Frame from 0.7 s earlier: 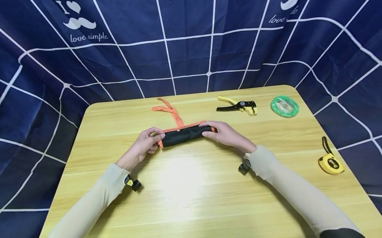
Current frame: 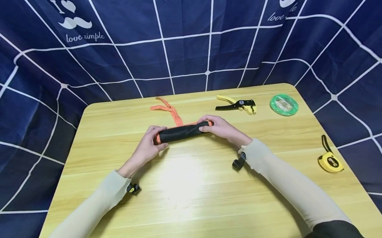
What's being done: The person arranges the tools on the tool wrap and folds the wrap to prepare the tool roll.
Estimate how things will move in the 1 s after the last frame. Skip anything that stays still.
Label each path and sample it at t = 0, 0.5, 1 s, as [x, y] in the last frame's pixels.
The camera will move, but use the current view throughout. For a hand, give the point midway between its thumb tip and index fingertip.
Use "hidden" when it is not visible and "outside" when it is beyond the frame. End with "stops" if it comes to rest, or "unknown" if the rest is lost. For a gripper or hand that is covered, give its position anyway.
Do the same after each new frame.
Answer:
left hand: [172, 136] [170, 133] [164, 133]

